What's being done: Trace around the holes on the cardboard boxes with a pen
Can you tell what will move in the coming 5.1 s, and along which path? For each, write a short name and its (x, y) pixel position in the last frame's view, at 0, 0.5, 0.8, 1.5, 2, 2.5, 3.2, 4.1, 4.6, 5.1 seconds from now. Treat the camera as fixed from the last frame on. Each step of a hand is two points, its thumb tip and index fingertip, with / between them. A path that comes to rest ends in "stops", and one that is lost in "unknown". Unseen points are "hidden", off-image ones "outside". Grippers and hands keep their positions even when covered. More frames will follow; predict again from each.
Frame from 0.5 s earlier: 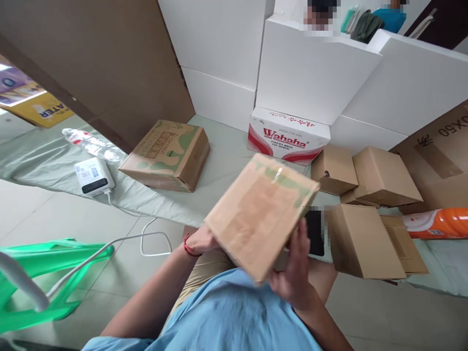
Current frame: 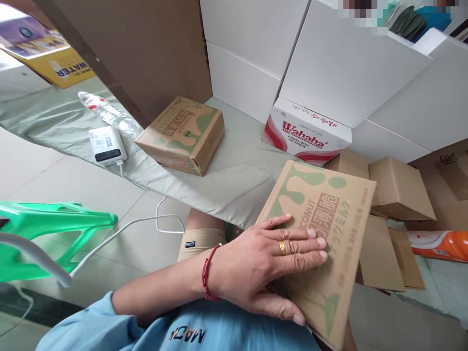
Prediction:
small brown coconut-print carton marked 2422: (322, 244) (265, 208) (250, 200) (279, 199) (284, 200) (285, 190) stops
clear pen with black grip: hidden hidden (300, 227) (313, 230) (319, 231) (340, 255) (319, 240) (317, 239) (322, 239) (325, 240)
left hand: (306, 323)/(337, 254) (232, 215)/(245, 199) (210, 205)/(221, 199) (250, 227)/(240, 230) (272, 250)/(282, 229) (281, 237)/(303, 210) stops

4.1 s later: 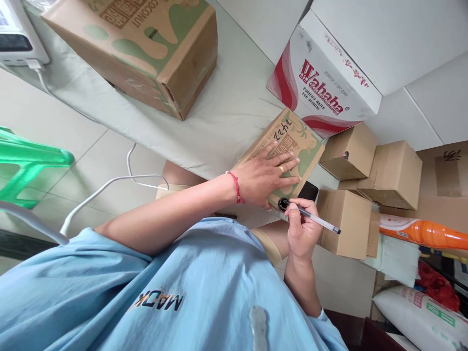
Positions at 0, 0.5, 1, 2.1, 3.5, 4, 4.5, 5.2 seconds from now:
small brown coconut-print carton marked 2422: (285, 158) (285, 158) (285, 158) (285, 158) (285, 158) (285, 158) (283, 151) (281, 147)
clear pen with black grip: (313, 217) (318, 218) (321, 219) (320, 225) (314, 224) (331, 223) (280, 213) (281, 204)
left hand: (269, 208)/(299, 181) (270, 208)/(299, 181) (269, 208)/(299, 181) (269, 207)/(299, 181) (268, 206)/(298, 180) (268, 207)/(298, 181) (277, 200)/(299, 171) (278, 199)/(298, 169)
right hand: (293, 204)/(290, 203) (297, 203)/(294, 204) (300, 204)/(298, 207) (297, 211)/(295, 214) (292, 209)/(289, 211) (307, 208)/(306, 210) (278, 204)/(282, 214) (292, 204)/(314, 207)

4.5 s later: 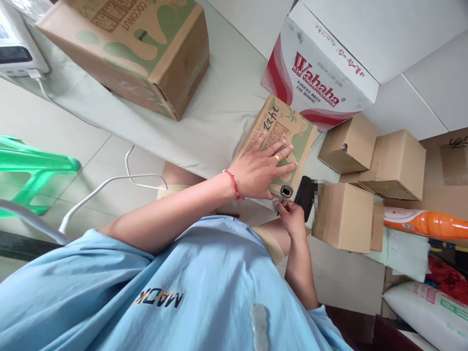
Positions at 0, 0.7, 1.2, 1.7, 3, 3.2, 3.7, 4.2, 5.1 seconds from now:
small brown coconut-print carton marked 2422: (279, 146) (277, 142) (279, 143) (279, 142) (210, 111) (225, 110) (243, 68) (243, 25) (243, 25)
clear pen with black grip: (279, 208) (278, 197) stops
black smartphone: (305, 197) (306, 193) (303, 202) (320, 212) (307, 200) (307, 198) (306, 199) (305, 199) (318, 200)
left hand: (275, 196)/(296, 165) (276, 194)/(295, 163) (276, 193)/(294, 164) (276, 191)/(295, 163) (199, 167)/(175, 122) (214, 168)/(200, 132) (234, 116)/(230, 78) (244, 38)/(224, 13) (237, 139)/(240, 131)
right hand: (278, 200)/(282, 210) (293, 200)/(315, 202) (288, 208)/(308, 208) (284, 221)/(313, 212) (291, 207)/(308, 203) (291, 204)/(310, 200) (291, 204)/(309, 200) (291, 204)/(309, 200) (332, 224)/(337, 217)

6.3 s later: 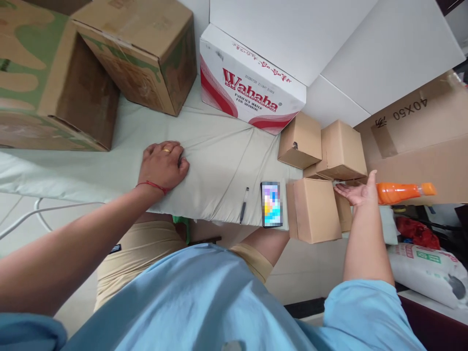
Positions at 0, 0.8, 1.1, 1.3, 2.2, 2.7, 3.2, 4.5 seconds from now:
plain brown taped box with a corner hole: (341, 150) (384, 164) (321, 172) (238, 183) (237, 191) (246, 203) (222, 200) (185, 196)
left hand: (186, 159)/(188, 149) (186, 160)/(185, 149) (186, 160)/(185, 150) (184, 159)/(184, 151) (183, 159)/(185, 150) (207, 195)/(215, 182) (189, 199)/(209, 198) (207, 203)/(234, 210)
right hand: (368, 173)/(348, 175) (402, 200)/(393, 189) unknown

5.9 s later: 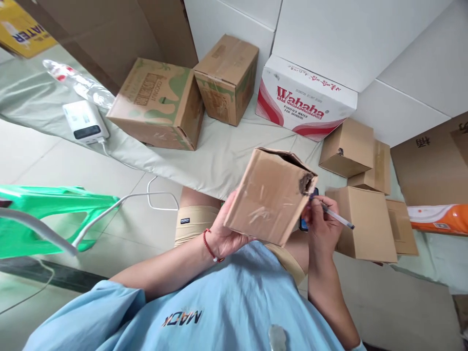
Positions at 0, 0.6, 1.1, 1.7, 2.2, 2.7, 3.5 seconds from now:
plain brown taped box with a corner hole: (272, 195) (289, 171) (290, 175) (291, 196) (291, 196) (290, 198) (289, 193)
clear pen with black grip: (331, 212) (322, 218) (351, 217) (363, 181) (356, 192) (360, 200) hidden
left hand: (249, 192)/(265, 199) (293, 195)/(294, 183) (299, 167)/(298, 137) (301, 187)/(297, 158) (301, 190)/(298, 163) (301, 192)/(297, 164) (298, 182)/(291, 157)
right hand: (312, 201)/(310, 201) (317, 199)/(305, 199) (345, 198)/(337, 196) (326, 168)/(323, 170) (324, 174)/(321, 176) (326, 186)/(320, 189) (294, 207)/(296, 208)

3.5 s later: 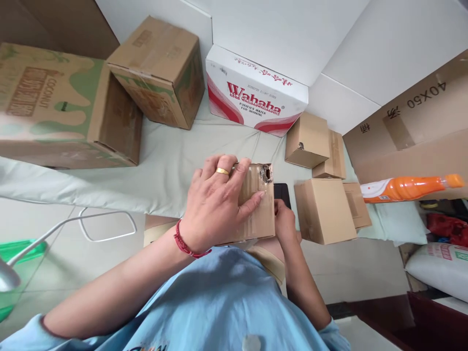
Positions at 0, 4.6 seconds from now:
plain brown taped box with a corner hole: (252, 203) (26, 89)
right hand: (267, 208)/(269, 207) (319, 231)/(324, 230)

